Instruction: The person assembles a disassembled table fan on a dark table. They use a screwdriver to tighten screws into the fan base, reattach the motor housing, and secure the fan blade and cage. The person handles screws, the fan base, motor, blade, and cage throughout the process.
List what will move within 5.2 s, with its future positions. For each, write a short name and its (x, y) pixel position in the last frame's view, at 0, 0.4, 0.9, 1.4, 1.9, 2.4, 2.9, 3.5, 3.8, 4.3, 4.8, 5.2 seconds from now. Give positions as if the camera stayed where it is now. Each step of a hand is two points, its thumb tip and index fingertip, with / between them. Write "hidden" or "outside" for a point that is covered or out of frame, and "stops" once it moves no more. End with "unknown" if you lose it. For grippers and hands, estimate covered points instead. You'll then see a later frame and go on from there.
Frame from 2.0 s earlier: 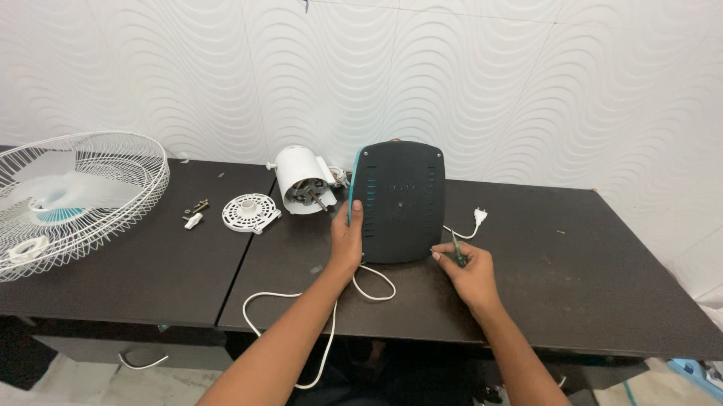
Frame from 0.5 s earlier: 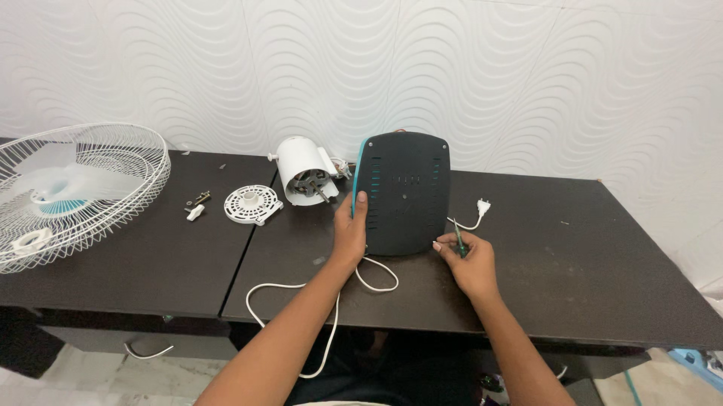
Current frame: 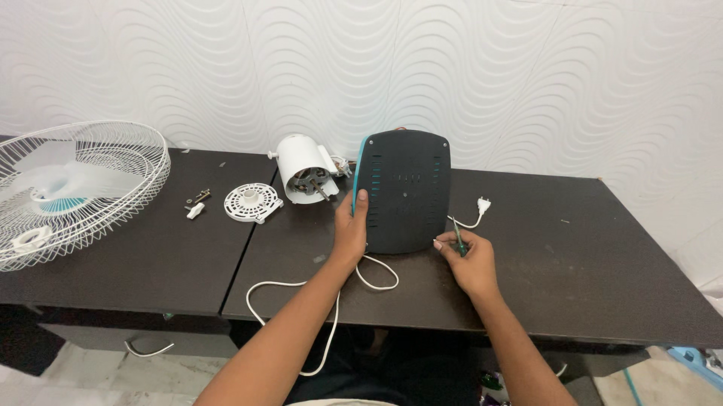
green-handled screwdriver: (460, 241) (457, 241) (458, 242) (456, 240) (453, 241) (468, 237) (483, 250) (482, 253) (483, 250) (478, 250) (478, 251) (475, 245)
small silver screw: (435, 240) (434, 241) (436, 241) (436, 239) (436, 239) (445, 233) stops
left hand: (363, 191)/(375, 192) (363, 191)/(374, 192) (364, 192)/(375, 193) (366, 192)/(376, 195) (372, 195)/(376, 193) (376, 197)/(377, 191) (382, 201)/(379, 192) stops
right hand: (435, 244)/(439, 239) (434, 245)/(439, 240) (438, 244)/(440, 240) (438, 242)/(442, 239) (439, 240)/(445, 241) (471, 239)/(468, 232) (475, 250)/(474, 240) (475, 247)/(478, 243) (475, 251)/(474, 241) (473, 251)/(470, 243) (472, 249)/(470, 241) (477, 252)/(482, 240)

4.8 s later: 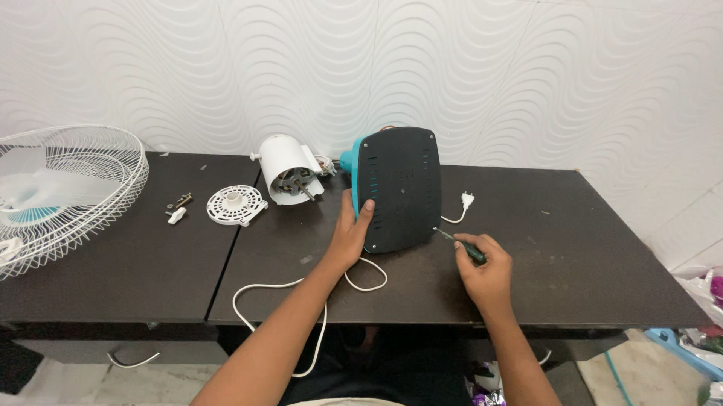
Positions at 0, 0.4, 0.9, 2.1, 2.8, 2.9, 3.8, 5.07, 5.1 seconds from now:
green-handled screwdriver: (464, 246) (461, 240) (466, 238) (454, 236) stops
left hand: (368, 200)/(366, 193) (368, 200)/(367, 192) (368, 200)/(366, 192) (368, 200)/(365, 192) (369, 201)/(366, 193) (368, 201)/(366, 194) (367, 202)/(365, 193) (384, 211)/(370, 190) (384, 210)/(370, 189)
right hand: (458, 244)/(456, 236) (463, 247)/(468, 234) (462, 238)/(465, 239) (456, 241)/(468, 226) (453, 236)/(471, 234) (451, 235)/(470, 236) (449, 237)/(465, 235) (454, 235)/(461, 230) (454, 235)/(460, 230)

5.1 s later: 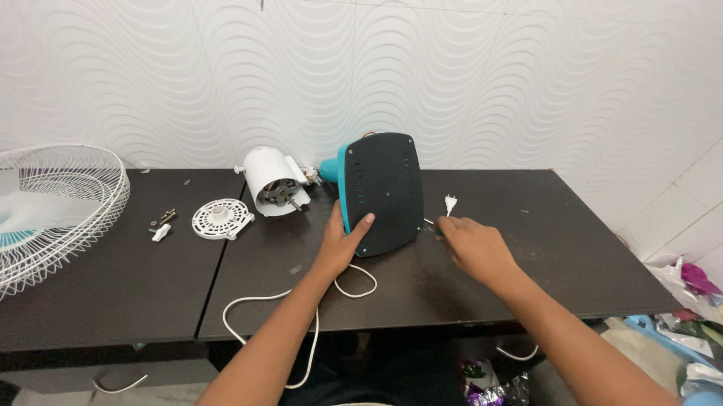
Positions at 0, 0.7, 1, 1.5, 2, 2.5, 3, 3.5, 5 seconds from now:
left hand: (372, 215)/(357, 195) (370, 214)/(359, 195) (371, 214)/(359, 195) (371, 214)/(356, 194) (370, 213)/(358, 192) (370, 213)/(357, 193) (368, 213)/(358, 191) (369, 213)/(357, 193) (373, 220)/(370, 205)
right hand: (442, 236)/(446, 231) (440, 231)/(445, 239) (438, 238)/(445, 225) (436, 229)/(442, 230) (436, 230)/(443, 233) (433, 230)/(436, 224) (445, 240)/(433, 224) (433, 229)/(434, 230) (442, 234)/(443, 226)

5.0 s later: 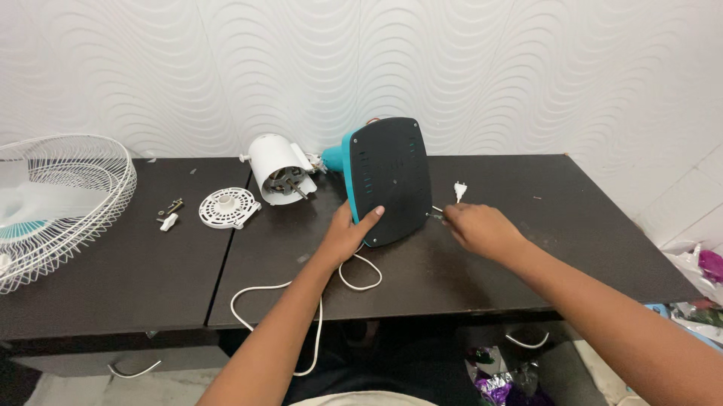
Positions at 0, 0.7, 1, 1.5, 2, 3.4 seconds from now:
left hand: (380, 211)/(376, 196) (380, 209)/(374, 194) (379, 211)/(374, 194) (381, 209)/(375, 193) (386, 220)/(381, 204) (384, 229)/(375, 210)
right hand: (450, 225)/(450, 216) (439, 218)/(443, 221) (437, 213)/(442, 217) (445, 224)/(450, 214) (452, 231)/(455, 226) (448, 224)/(447, 232)

